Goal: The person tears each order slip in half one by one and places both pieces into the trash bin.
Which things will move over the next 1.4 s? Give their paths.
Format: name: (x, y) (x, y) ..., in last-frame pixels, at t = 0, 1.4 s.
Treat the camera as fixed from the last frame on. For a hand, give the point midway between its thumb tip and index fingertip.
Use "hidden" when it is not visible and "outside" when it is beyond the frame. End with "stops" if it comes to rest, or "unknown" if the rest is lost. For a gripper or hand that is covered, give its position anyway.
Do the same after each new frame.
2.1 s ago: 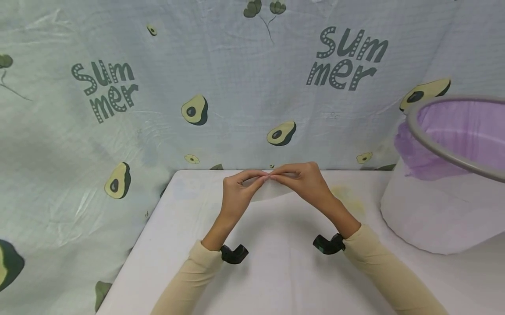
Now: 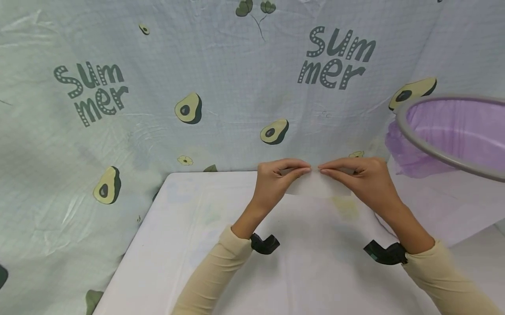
white paper order slip: (312, 183) (342, 184)
left hand: (305, 171) (343, 167)
right hand: (319, 172) (376, 171)

